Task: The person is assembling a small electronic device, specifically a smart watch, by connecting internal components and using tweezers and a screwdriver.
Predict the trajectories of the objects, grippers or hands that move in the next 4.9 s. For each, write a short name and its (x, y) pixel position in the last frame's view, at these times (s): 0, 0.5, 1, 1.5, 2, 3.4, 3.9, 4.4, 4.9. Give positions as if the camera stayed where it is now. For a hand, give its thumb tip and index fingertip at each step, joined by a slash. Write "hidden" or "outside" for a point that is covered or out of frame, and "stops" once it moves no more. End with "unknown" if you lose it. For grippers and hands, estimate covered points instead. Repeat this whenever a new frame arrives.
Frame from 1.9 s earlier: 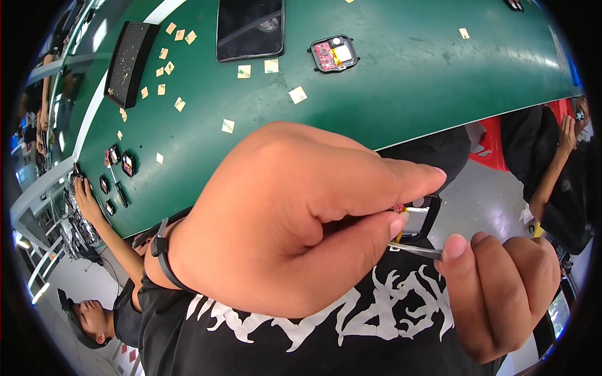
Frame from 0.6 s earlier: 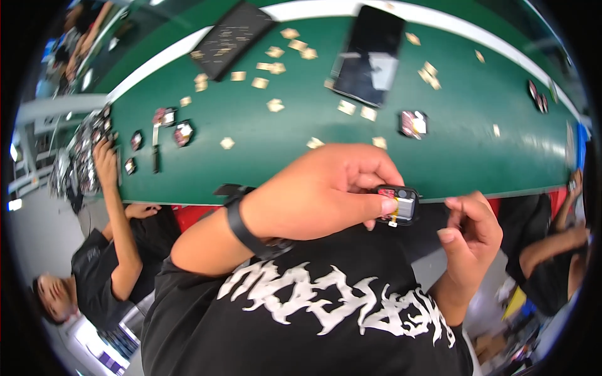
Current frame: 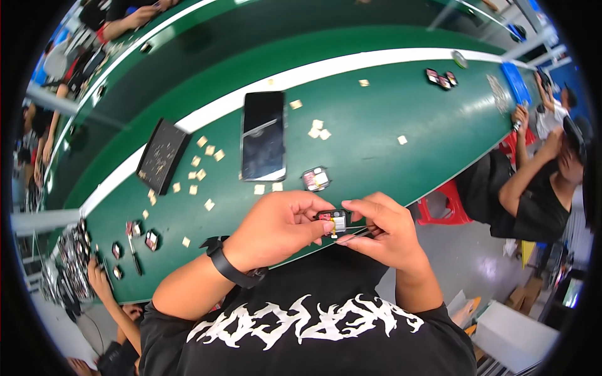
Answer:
metal tweezers: (356, 233) (467, 157) (500, 127) (453, 75) (456, 115) (392, 256) (388, 247) stops
open smartwatch case with red board: (332, 223) (476, 136) (499, 109) (327, 175) stops
open smartwatch case with red board: (316, 179) (316, 179) (304, 193) (170, 240) (177, 245) stops
open smartwatch case with red board: (451, 79) (451, 79) (451, 79) (451, 76) (447, 102) (379, 243) (380, 246) (377, 246) (373, 244)
left hand: (328, 225)/(336, 213) (315, 194)/(320, 144) (294, 211)/(299, 176) (175, 248)/(152, 236) (253, 233)/(244, 203) (357, 245)/(372, 214) (356, 252)/(375, 217) (352, 254)/(375, 220) (347, 254)/(374, 219)
right hand: (344, 243)/(344, 204) (476, 154)/(483, 145) (489, 126)/(491, 127) (446, 84)/(453, 73) (436, 116)/(448, 103) (400, 262)/(408, 248) (401, 252)/(406, 238) (401, 250)/(404, 236) unknown

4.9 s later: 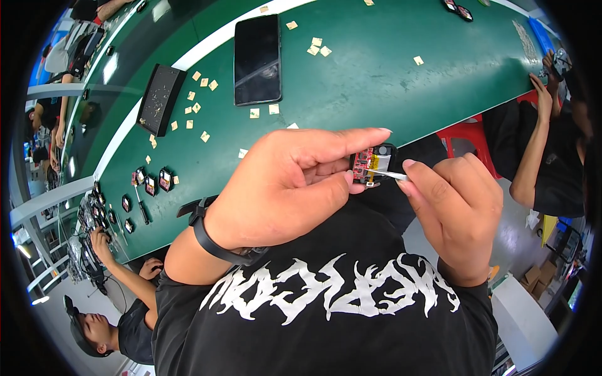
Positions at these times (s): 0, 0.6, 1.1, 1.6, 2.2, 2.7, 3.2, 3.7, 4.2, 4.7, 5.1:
metal tweezers: (395, 175) (391, 175) (384, 169) (445, 171) (431, 180) (418, 189) (380, 194) (369, 192) (365, 195) stops
open smartwatch case with red board: (373, 164) (373, 171) (368, 170) (360, 161) (359, 158) (347, 165) (343, 169) (345, 172) (345, 175) stops
left hand: (343, 180)/(378, 136) (341, 184)/(374, 144) (337, 193)/(368, 139) (340, 189)/(353, 129) (329, 186)/(348, 130) (324, 187)/(339, 124) (317, 198)/(336, 125) (319, 197)/(334, 128) (319, 202)/(334, 131) (318, 209)/(334, 133) (318, 204)/(339, 138)

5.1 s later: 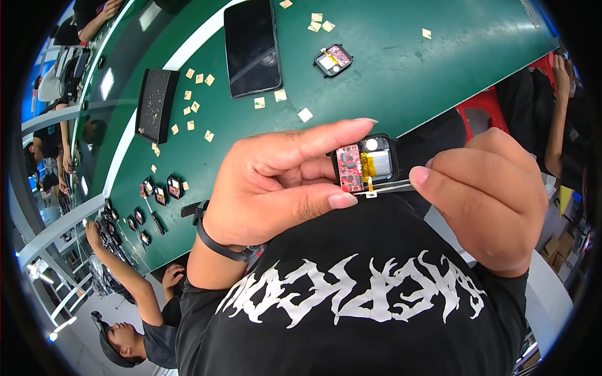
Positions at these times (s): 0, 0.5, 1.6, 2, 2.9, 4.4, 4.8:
metal tweezers: (395, 186) (390, 181) (386, 192) (384, 191) (388, 184) (385, 189) (375, 190)
open smartwatch case with red board: (366, 164) (367, 167) (364, 172) (365, 173) (362, 169) (358, 167) (352, 172)
left hand: (345, 201)/(362, 120) (343, 203)/(363, 124) (341, 210)/(357, 127) (338, 208)/(357, 131) (330, 203)/(356, 136) (333, 199)/(354, 142) (340, 186)/(357, 141)
right hand: (429, 190)/(429, 169) (431, 194)/(427, 172) (437, 210)/(420, 168) (430, 207)/(415, 167) (428, 192)/(411, 158) (429, 199)/(409, 168) (423, 204)/(399, 169)

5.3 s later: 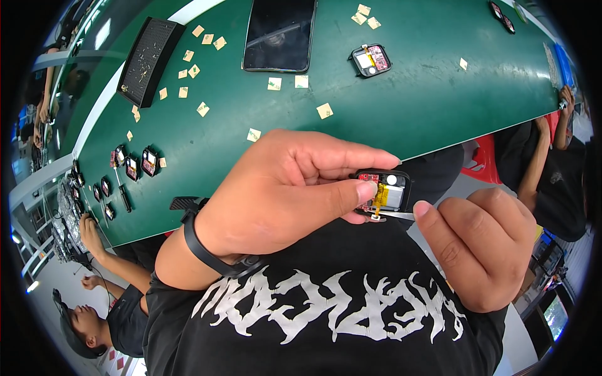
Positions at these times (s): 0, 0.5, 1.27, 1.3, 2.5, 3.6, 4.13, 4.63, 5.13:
metal tweezers: (400, 215) (434, 206) (437, 188) (437, 188) (474, 163) (548, 94) (537, 104) (509, 127) (398, 196)
open smartwatch case with red board: (370, 60) (370, 60) (370, 60) (370, 60) (370, 60) (360, 131) (240, 157) (119, 189) (115, 194)
open smartwatch case with red board: (382, 193) (382, 185) (416, 164) (416, 163) (465, 132) (553, 89) hidden hidden hidden
open smartwatch case with red board: (508, 23) (508, 23) (508, 23) (508, 23) (508, 23) (508, 23) (516, 38) (514, 55) (338, 158)
left hand: (367, 190)/(389, 159) (368, 182)/(388, 155) (392, 161)/(409, 139) (393, 160)/(410, 138) (411, 147)/(428, 112) (368, 139)/(372, 102) (220, 153)/(233, 142) (110, 193)/(113, 190) (154, 162)/(143, 136)
right hand: (436, 241)/(433, 205) (452, 220)/(464, 192) (403, 196)/(429, 138) (403, 195)/(429, 138) (449, 165)/(472, 120) (538, 84)/(544, 93) (513, 41)/(513, 31) (511, 57)/(515, 46) (349, 178)/(368, 124)

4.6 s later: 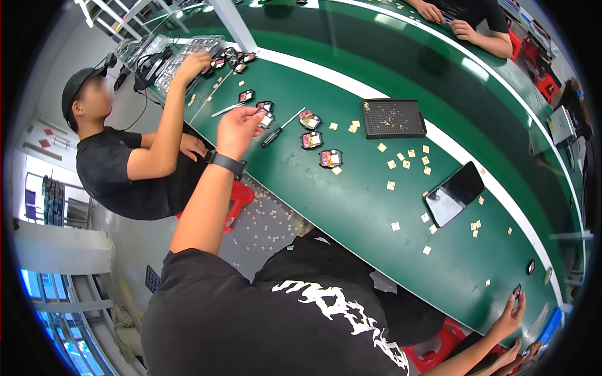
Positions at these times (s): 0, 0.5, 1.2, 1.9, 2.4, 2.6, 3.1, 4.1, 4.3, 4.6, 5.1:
metal tweezers: (481, 324) (433, 304) (430, 320) (433, 320) (436, 315) (459, 318) (432, 322) (430, 321) (428, 321) (426, 319) (426, 314)
open smartwatch case with red board: (516, 298) (437, 271) (442, 286) (441, 289) (440, 289) (437, 290) (438, 300) (438, 299) (435, 300) (433, 298) (433, 292)
left hand: (262, 114)/(261, 113) (356, 173)/(361, 151) (432, 281)/(450, 273) (420, 298)/(448, 280) (425, 296)/(447, 279) (419, 293)/(443, 279) (426, 294)/(444, 288) (424, 296)/(444, 290) (419, 295)/(443, 289) (411, 292)/(441, 289) (418, 290)/(439, 283)
right hand: (514, 299)/(522, 294) (420, 283)/(449, 270) (424, 308)/(445, 299) (427, 301)/(442, 296) (422, 302)/(440, 295) (441, 328)/(462, 310) (440, 338)/(455, 320) (441, 330)/(449, 316) (435, 331)/(449, 317) (431, 331)/(447, 316) (429, 325)/(445, 312)

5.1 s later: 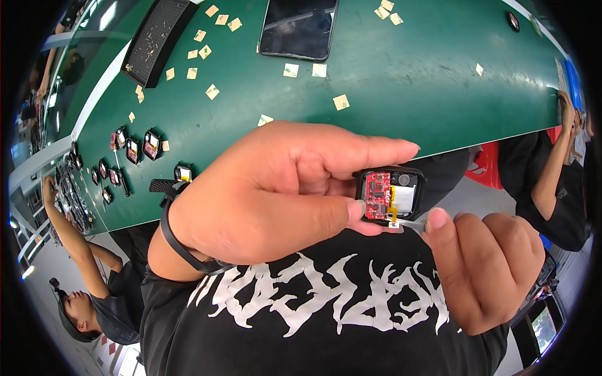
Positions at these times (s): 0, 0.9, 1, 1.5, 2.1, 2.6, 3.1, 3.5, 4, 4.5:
metal tweezers: (414, 226) (404, 224) (403, 224) (398, 227) (396, 245) (396, 239) (445, 213) (410, 221) (401, 216) (394, 211)
open smartwatch case with red board: (390, 195) (382, 193) (380, 194) (376, 203) (377, 215) (379, 210) (375, 192) (388, 190) (392, 188) (386, 183)
left hand: (358, 212)/(399, 151) (346, 205)/(387, 155) (347, 204)/(388, 153) (341, 202)/(386, 166) (339, 214)/(379, 183) (337, 221)/(382, 180) (345, 196)/(382, 156) (347, 194)/(392, 158) (352, 192)/(392, 160) (354, 188)/(389, 161)
right hand: (435, 229)/(445, 209) (426, 229)/(434, 207) (428, 230)/(431, 209) (427, 223)/(428, 210) (429, 237)/(429, 227) (433, 230)/(433, 225) (458, 218)/(473, 187) (440, 230)/(443, 198) (434, 227)/(440, 202) (422, 228)/(430, 204)

